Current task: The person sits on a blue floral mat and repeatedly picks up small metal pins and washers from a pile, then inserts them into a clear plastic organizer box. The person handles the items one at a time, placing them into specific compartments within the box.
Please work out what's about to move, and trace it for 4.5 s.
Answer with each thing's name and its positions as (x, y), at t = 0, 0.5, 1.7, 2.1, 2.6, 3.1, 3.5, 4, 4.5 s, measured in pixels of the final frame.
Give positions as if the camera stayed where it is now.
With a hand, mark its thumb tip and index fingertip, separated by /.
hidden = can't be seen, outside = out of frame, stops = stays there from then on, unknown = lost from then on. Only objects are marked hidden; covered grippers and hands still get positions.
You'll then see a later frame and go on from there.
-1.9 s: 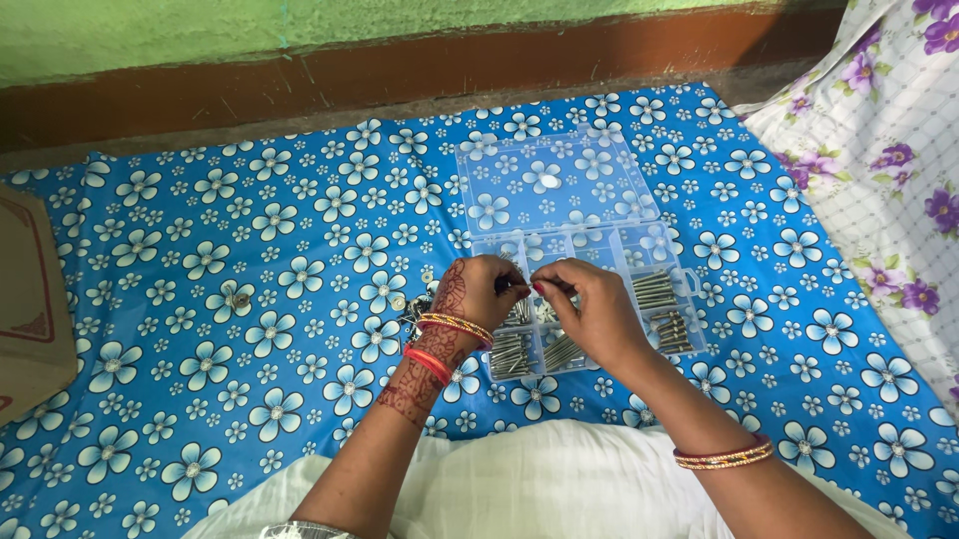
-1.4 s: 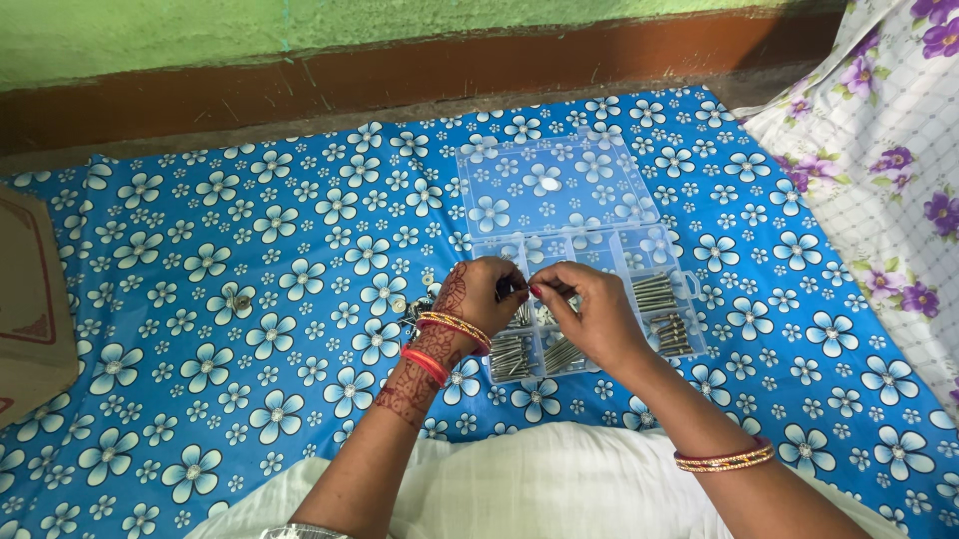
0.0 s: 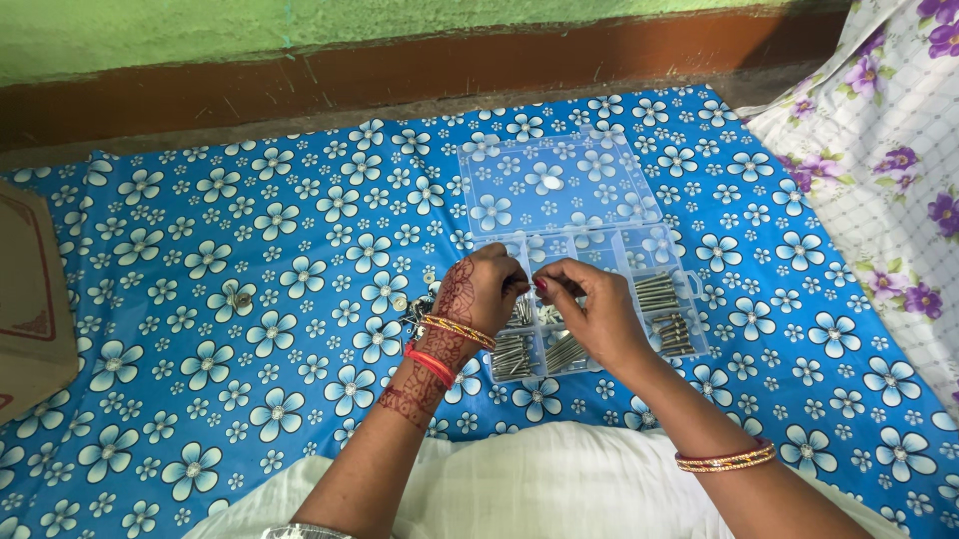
small metal screw: (532, 286) (531, 284) (530, 284) (529, 283) (528, 280) (539, 245) (531, 243) hidden hidden
left hand: (523, 287)/(518, 284) (524, 289)/(518, 282) (521, 288)/(514, 276) (520, 285)/(517, 274) (522, 278)/(516, 266) (483, 237)/(490, 224) (464, 280)/(463, 276) (497, 268)/(499, 253) (501, 274)/(504, 267)
right hand: (541, 283)/(536, 279) (541, 286)/(538, 274) (539, 287)/(538, 277) (539, 284)/(539, 278) (538, 285)/(541, 276) (543, 246)/(541, 239) (535, 245)/(532, 238) (518, 284)/(510, 268) (521, 269)/(520, 258)

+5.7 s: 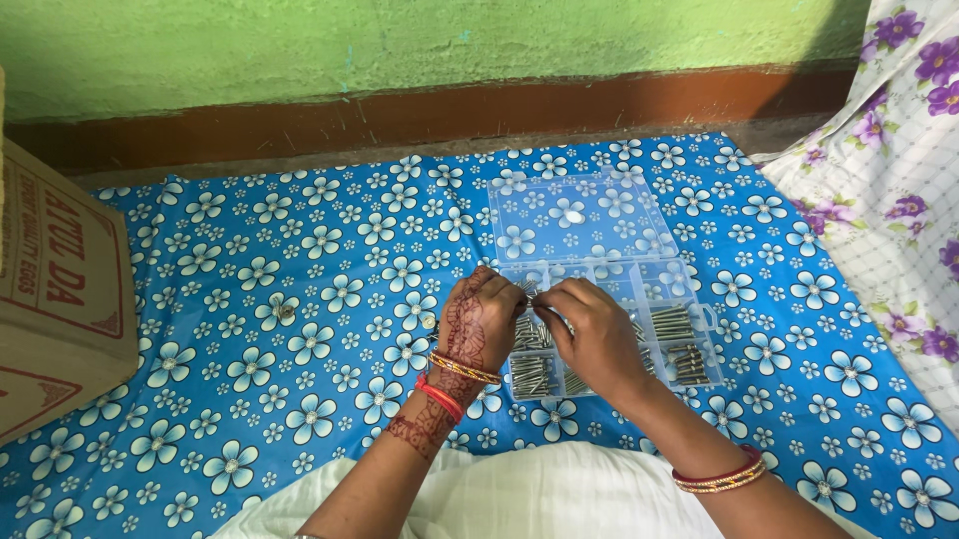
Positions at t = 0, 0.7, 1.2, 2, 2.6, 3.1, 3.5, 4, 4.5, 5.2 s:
small metal screw: (529, 299) (525, 306) (554, 320) hidden hidden hidden hidden hidden hidden hidden
left hand: (514, 305)/(519, 302) (514, 309)/(511, 305) (473, 320)/(470, 306) (455, 378)/(440, 320) (433, 324)/(440, 313) (500, 299)/(502, 294) (458, 311)/(459, 313) (445, 354)/(441, 347) (509, 313)/(509, 313) (518, 315)/(520, 318)
right hand: (541, 312)/(541, 303) (536, 318)/(535, 308) (559, 325)/(559, 318) (562, 299)/(551, 282) (560, 299)/(548, 285) (537, 316)/(527, 292) (537, 321)/(527, 307) (535, 325)/(526, 313) (531, 328)/(521, 305) (538, 320)/(534, 308)

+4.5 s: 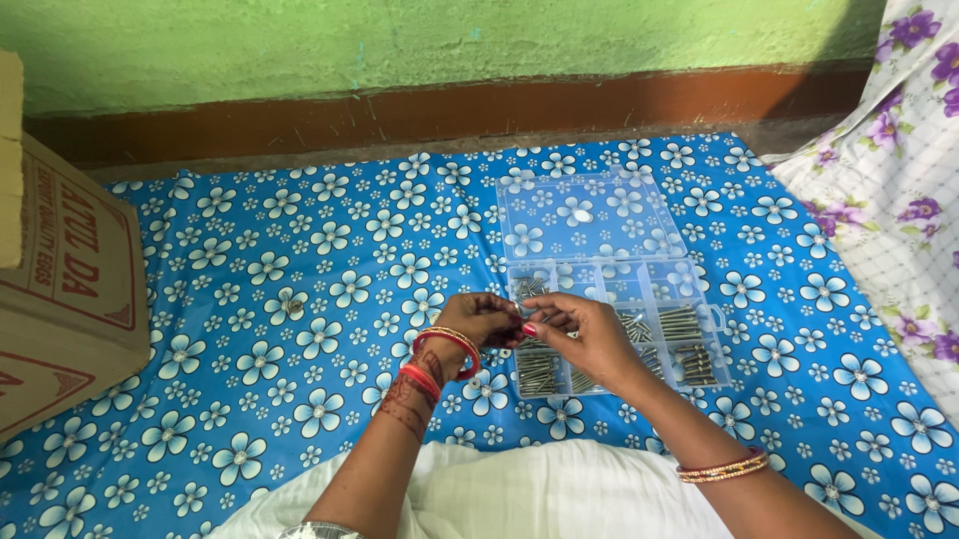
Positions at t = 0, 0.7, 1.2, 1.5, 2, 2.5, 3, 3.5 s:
right hand: (534, 329)/(524, 306) (541, 322)/(538, 309) (541, 325)/(539, 319) (539, 325)/(537, 321) (540, 322)/(536, 312) (539, 323)/(535, 306) (538, 325)/(536, 318) (536, 331)/(536, 321)

